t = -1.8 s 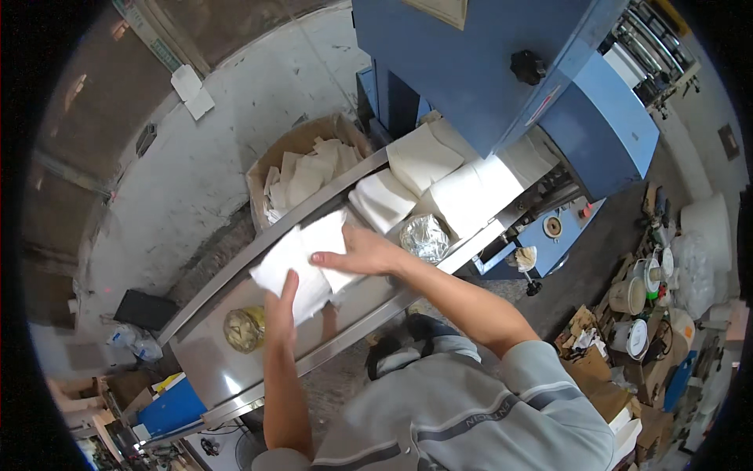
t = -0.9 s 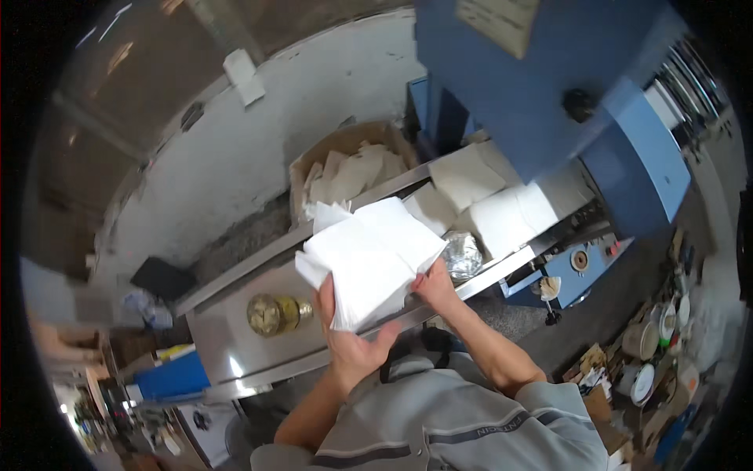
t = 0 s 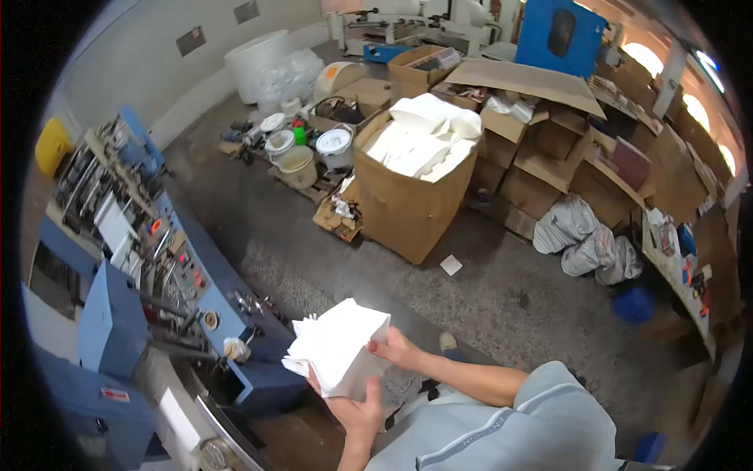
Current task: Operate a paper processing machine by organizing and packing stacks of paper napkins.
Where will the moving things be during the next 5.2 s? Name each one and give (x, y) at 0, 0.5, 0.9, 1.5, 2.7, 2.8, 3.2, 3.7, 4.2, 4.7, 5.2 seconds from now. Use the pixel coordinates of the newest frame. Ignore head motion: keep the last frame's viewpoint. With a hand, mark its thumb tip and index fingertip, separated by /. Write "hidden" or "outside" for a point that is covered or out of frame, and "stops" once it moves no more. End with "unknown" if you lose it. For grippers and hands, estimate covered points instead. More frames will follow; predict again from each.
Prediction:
stack of white paper napkins: (339, 346) (444, 227) (456, 170) (456, 126) (447, 137) (445, 138) (444, 136) (450, 136) (450, 136) hidden hidden
left hand: (374, 380)/(322, 366) (470, 243)/(439, 225) (466, 177)/(448, 164) (454, 110)/(446, 115) (449, 127)/(436, 116) (449, 130)/(436, 119) (466, 136)/(456, 127) (445, 146)/(444, 153) (431, 199)/(432, 206) (351, 342)/(354, 340) outside
right hand: (370, 346)/(361, 329) (470, 215)/(458, 214) (471, 160)/(468, 163) (467, 119)/(465, 125) (452, 133)/(455, 137) (452, 131)/(456, 134) (468, 135)/(477, 137) (472, 148)/(471, 149) (439, 178)/(435, 180) (368, 301)/(362, 302) (294, 384)/(291, 384)

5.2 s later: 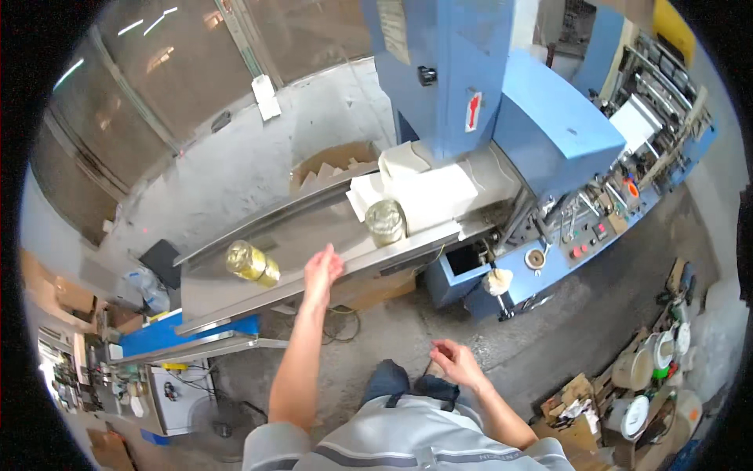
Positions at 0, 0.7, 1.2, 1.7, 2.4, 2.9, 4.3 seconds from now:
jar of yellow liquid: (252, 264) (252, 264) (252, 264) (252, 264) (252, 264) (252, 264) (378, 176)
foil-topped jar: (385, 223) (385, 223) (375, 213) (383, 205) (389, 210) (382, 224) (386, 204)
left hand: (333, 246)/(337, 252) (379, 170)/(384, 181) (387, 158)/(387, 164) (385, 156)/(388, 163) (392, 151)/(395, 161) (353, 164)/(357, 168) (376, 196)/(359, 182)
right hand: (438, 355)/(440, 346) (396, 264)/(400, 255) (366, 208)/(370, 196) (363, 206)/(369, 199) (357, 204)/(369, 180) (363, 198)/(385, 173) (418, 215)/(445, 188)

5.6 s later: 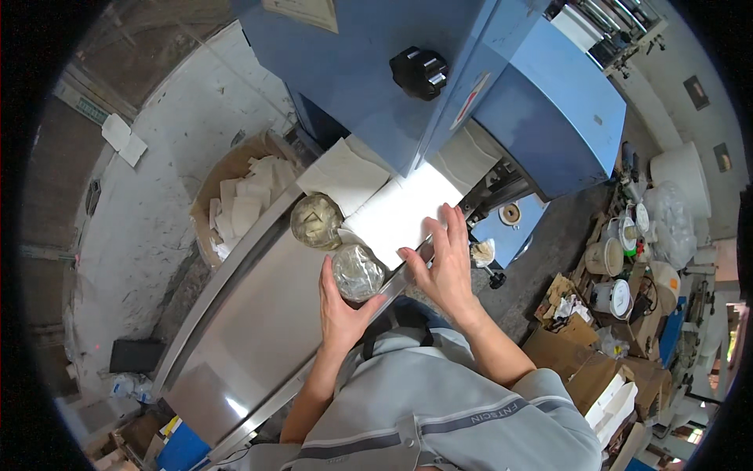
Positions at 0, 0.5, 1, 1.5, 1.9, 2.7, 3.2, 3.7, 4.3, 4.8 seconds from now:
stack of white paper napkins: (386, 224) (386, 224) (384, 226) (381, 224) (401, 225) (383, 298) (385, 328) (480, 364) (558, 411) (581, 424)
foil-topped jar: (358, 272) (358, 272) (358, 272) (356, 272) (363, 271) (399, 230) (399, 230) (399, 230) hidden hidden
left hand: (384, 298)/(330, 259) (383, 298)/(331, 257) (384, 298)/(331, 258) (382, 298)/(331, 258) (390, 290)/(344, 254) (356, 353)/(334, 264) (384, 357)/(329, 294) (466, 382)/(465, 328) (549, 425)/(565, 398) (587, 427)/(587, 414)
right hand: (411, 252)/(435, 223) (412, 252)/(434, 222) (404, 260)/(422, 242) (385, 266)/(415, 197) (436, 265)/(453, 210) (424, 300)/(419, 255) (420, 358)/(419, 284) (490, 386)/(505, 338) (547, 431)/(561, 408) (582, 435)/(582, 425)

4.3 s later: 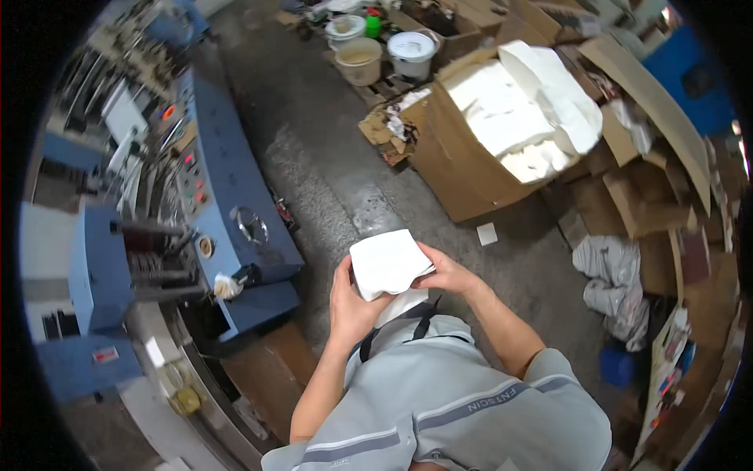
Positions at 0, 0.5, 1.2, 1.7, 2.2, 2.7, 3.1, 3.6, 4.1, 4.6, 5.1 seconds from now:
stack of white paper napkins: (388, 264) (465, 202) (562, 154) (554, 140) (558, 151) (547, 144) (543, 143) (543, 143) (543, 143) (543, 143) hidden
left hand: (394, 293)/(357, 257) (469, 197)/(458, 181) (454, 144)/(449, 150) (537, 124)/(530, 135) (560, 140)/(556, 140) (538, 115)/(532, 123) (527, 125)/(525, 133) (513, 132)/(509, 136) (445, 164)/(446, 169) (355, 305)/(356, 301) (262, 401)/(264, 395)
right hand: (416, 288)/(401, 247) (487, 206)/(487, 187) (567, 151)/(580, 160) (554, 151)/(579, 154) (555, 152)/(566, 159) (584, 161)/(591, 161) (532, 160)/(535, 161) (529, 154)/(525, 160) (480, 144)/(475, 139) (377, 295)/(366, 280) (293, 365)/(287, 354)

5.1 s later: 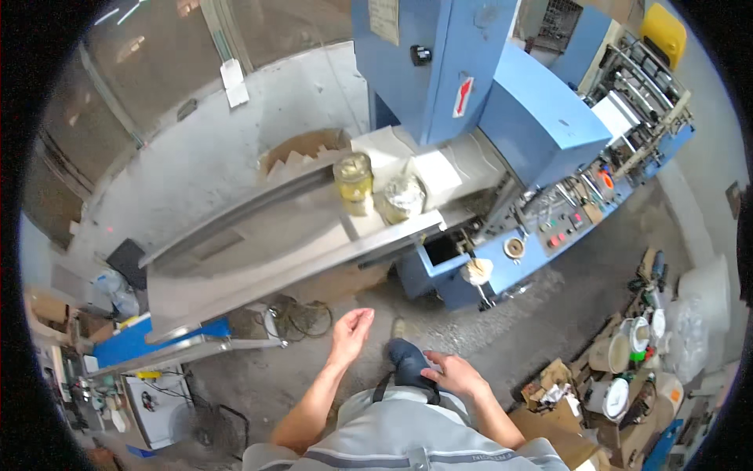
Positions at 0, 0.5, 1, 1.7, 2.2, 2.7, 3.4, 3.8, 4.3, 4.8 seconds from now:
left hand: (375, 315)/(378, 313) (344, 180)/(331, 174) (383, 173)/(377, 159) (409, 170)/(410, 152) (407, 114)/(389, 81) (424, 71)/(415, 41) (353, 179)/(352, 184) (338, 171)/(334, 166) (384, 154)/(402, 140) (370, 162)/(400, 143)
right hand: (427, 371)/(430, 355) (402, 273)/(404, 257) (414, 253)/(419, 244) (454, 214)/(464, 199) (454, 265)/(449, 265) (440, 250)/(435, 250) (425, 263)/(419, 262) (406, 267)/(401, 266) (341, 194)/(341, 164) (343, 198)/(340, 170)

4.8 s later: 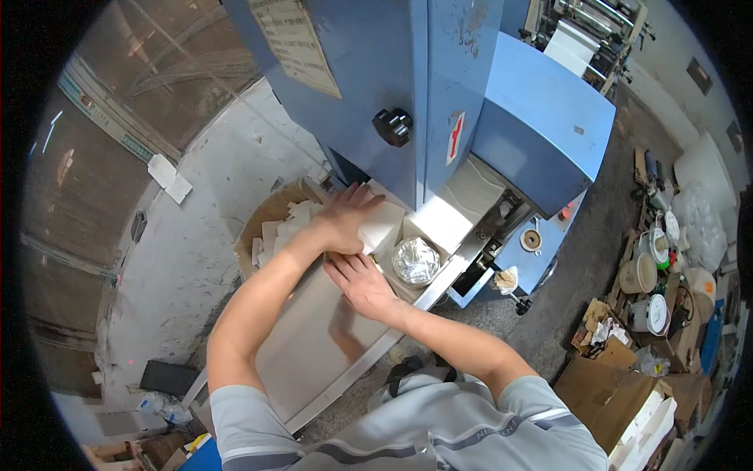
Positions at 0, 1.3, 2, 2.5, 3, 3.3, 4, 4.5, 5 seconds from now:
stack of white paper napkins: (375, 221) (322, 208) (296, 337) (272, 323) (309, 322) (334, 325) (315, 327) (285, 343) (298, 351)
jar of yellow liquid: (346, 258) (357, 252) (365, 226) stops
loose crumpled white napkin: hidden hidden (344, 325) (318, 296) (322, 271) (331, 278) (329, 288) (273, 246) hidden
left hand: (361, 235)/(383, 198) (294, 226)/(296, 200) (279, 362)/(289, 342) (264, 343)/(273, 319) (300, 333)/(316, 313) (318, 339)/(329, 321) (300, 337)/(320, 316) (279, 357)/(288, 333) (276, 366)/(285, 343)
right hand: (351, 288)/(334, 262) (354, 274)/(341, 255) (332, 290)/(329, 306) (341, 326)/(339, 338) (330, 280)/(322, 291) (347, 276)/(336, 292) (333, 293)/(329, 298) (278, 210)/(276, 215) (271, 281)/(279, 288)

